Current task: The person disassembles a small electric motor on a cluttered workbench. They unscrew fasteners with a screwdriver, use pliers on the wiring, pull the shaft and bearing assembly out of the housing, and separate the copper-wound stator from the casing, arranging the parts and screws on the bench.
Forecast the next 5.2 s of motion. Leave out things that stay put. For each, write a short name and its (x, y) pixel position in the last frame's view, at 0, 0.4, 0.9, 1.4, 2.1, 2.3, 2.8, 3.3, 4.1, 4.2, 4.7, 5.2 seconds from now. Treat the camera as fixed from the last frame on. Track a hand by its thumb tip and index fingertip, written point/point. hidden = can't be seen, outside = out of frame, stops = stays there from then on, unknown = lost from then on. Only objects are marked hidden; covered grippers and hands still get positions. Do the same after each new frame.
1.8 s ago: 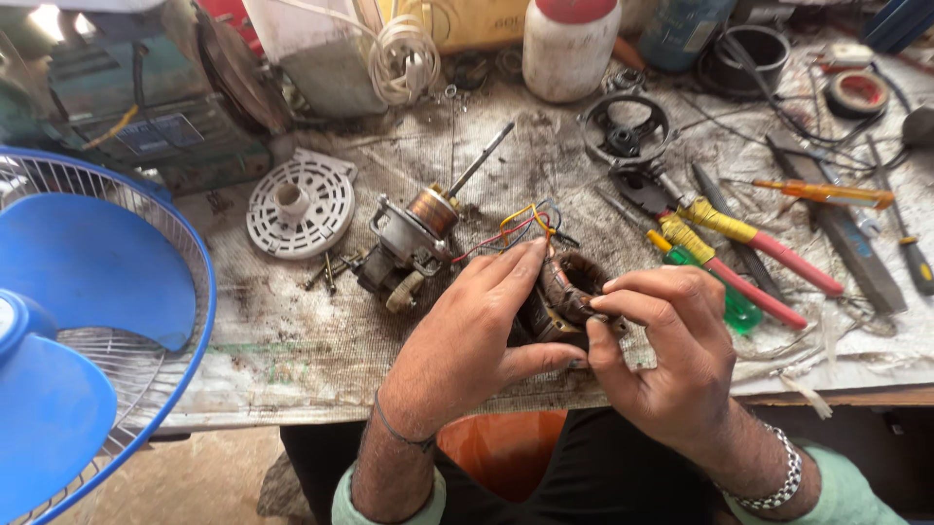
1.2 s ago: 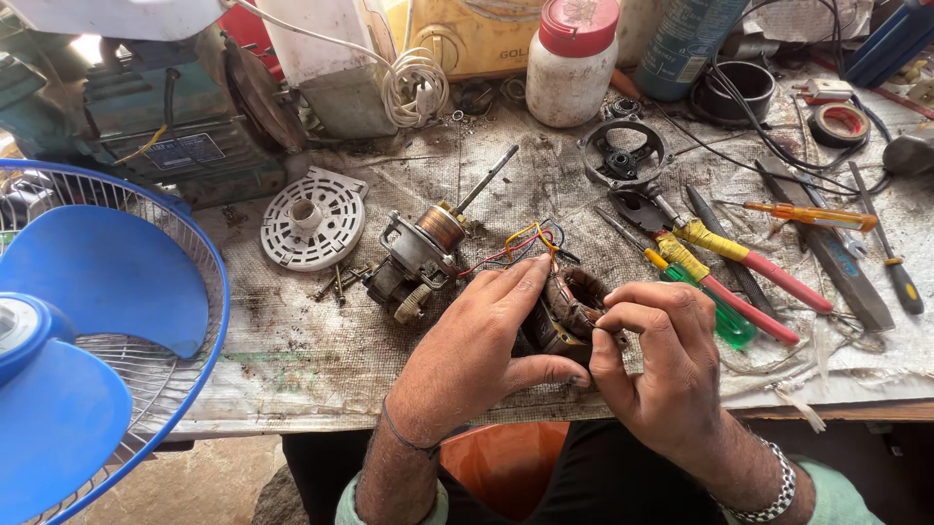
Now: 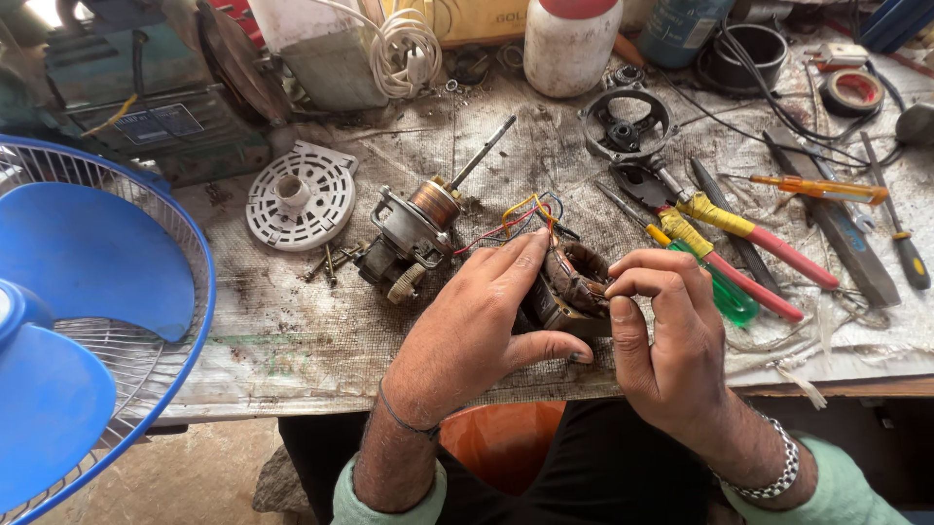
copper-wound motor stator with coloured wires: (566, 289) (568, 287) (568, 288) (567, 288) (564, 299) (564, 300) (566, 301) (567, 302) (567, 309) stops
left hand: (581, 361)/(536, 229) (581, 361)/(535, 229) (580, 361)/(535, 228) (577, 359)/(532, 230) (557, 366)/(526, 234) (559, 365)/(528, 236) (559, 367)/(527, 236) (560, 367)/(532, 240) (563, 376)/(546, 249) stops
right hand: (615, 296)/(620, 287) (600, 305)/(614, 284) (610, 310)/(623, 300) (609, 306)/(637, 306) (592, 346)/(661, 348) (594, 351)/(675, 358) (619, 342)/(662, 337) (630, 310)/(668, 300) (591, 336)/(593, 310) (591, 336)/(593, 310) (593, 335)/(594, 318) (602, 329)/(601, 314)

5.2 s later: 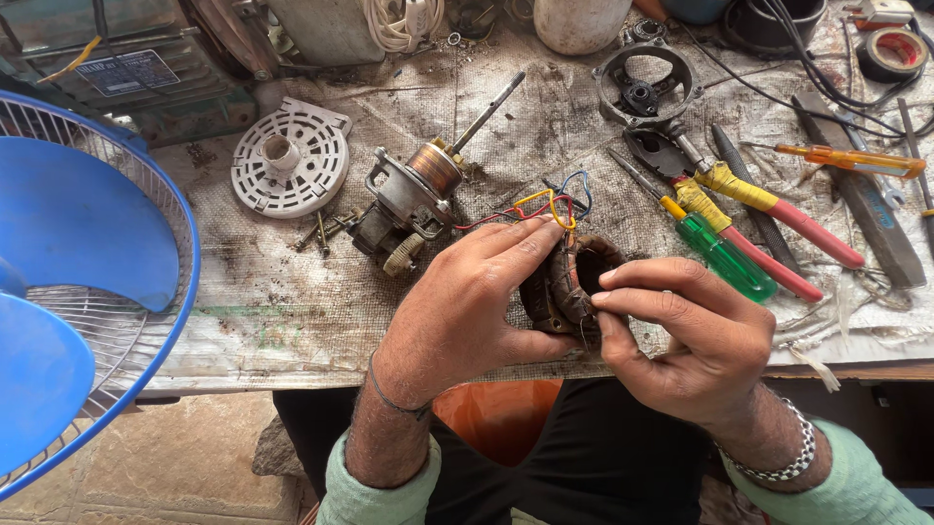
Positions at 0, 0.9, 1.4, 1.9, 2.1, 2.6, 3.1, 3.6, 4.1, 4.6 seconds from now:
right hand: (607, 306)/(607, 290) (598, 310)/(609, 295) (598, 306)/(614, 298) (609, 305)/(622, 299) (611, 314)/(621, 306) (597, 314)/(608, 301) (593, 309)/(605, 299) (618, 301)/(625, 294) (605, 295)/(611, 287) (616, 298)/(627, 291)

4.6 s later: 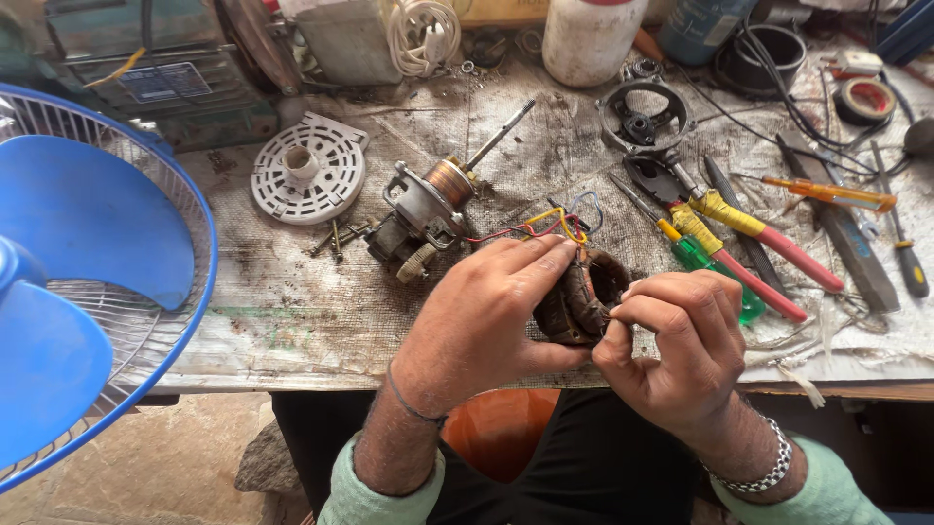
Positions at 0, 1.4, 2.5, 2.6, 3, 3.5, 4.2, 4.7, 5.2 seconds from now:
copper-wound motor stator with coloured wires: (582, 299) (582, 292) (578, 292) (578, 292) (577, 290) (572, 290) (571, 291) (571, 291) (557, 291)
left hand: (574, 363)/(563, 242) (589, 359)/(567, 238) (579, 351)/(565, 235) (579, 351)/(561, 234) (571, 348)/(560, 236) (565, 344)/(554, 234) (567, 348)/(554, 236) (585, 372)/(551, 236) (552, 342)/(518, 278)
right hand: (615, 314)/(625, 307) (607, 309)/(626, 302) (600, 308)/(610, 301) (601, 308)/(608, 302) (595, 309)/(604, 303) (586, 311)/(598, 304) (594, 315)/(599, 296) (575, 322)/(579, 299) (561, 333)/(557, 302)

